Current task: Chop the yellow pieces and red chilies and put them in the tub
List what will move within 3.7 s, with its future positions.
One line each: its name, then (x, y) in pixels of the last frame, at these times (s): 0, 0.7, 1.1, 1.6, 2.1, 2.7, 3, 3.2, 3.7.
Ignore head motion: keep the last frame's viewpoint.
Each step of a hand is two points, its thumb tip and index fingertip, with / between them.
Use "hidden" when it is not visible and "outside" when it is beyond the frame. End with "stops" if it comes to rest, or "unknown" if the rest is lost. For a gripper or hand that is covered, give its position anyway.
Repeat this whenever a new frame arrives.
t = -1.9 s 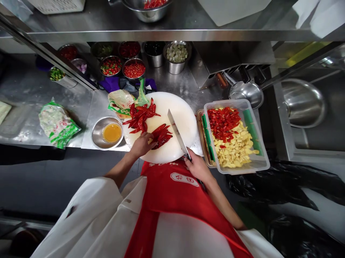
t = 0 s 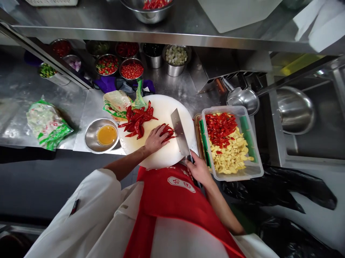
steel cleaver with black handle: (181, 135) (180, 133) (179, 134) (177, 126) (172, 128) (177, 136) (171, 123) (174, 127) (170, 133)
right hand: (187, 159)/(185, 150) (188, 156)/(186, 150) (186, 154)/(188, 156) (182, 148)/(184, 149) (182, 148)/(183, 150) (186, 158)/(187, 160) (178, 146)/(179, 147) (180, 150)/(182, 151) (179, 155)/(181, 156)

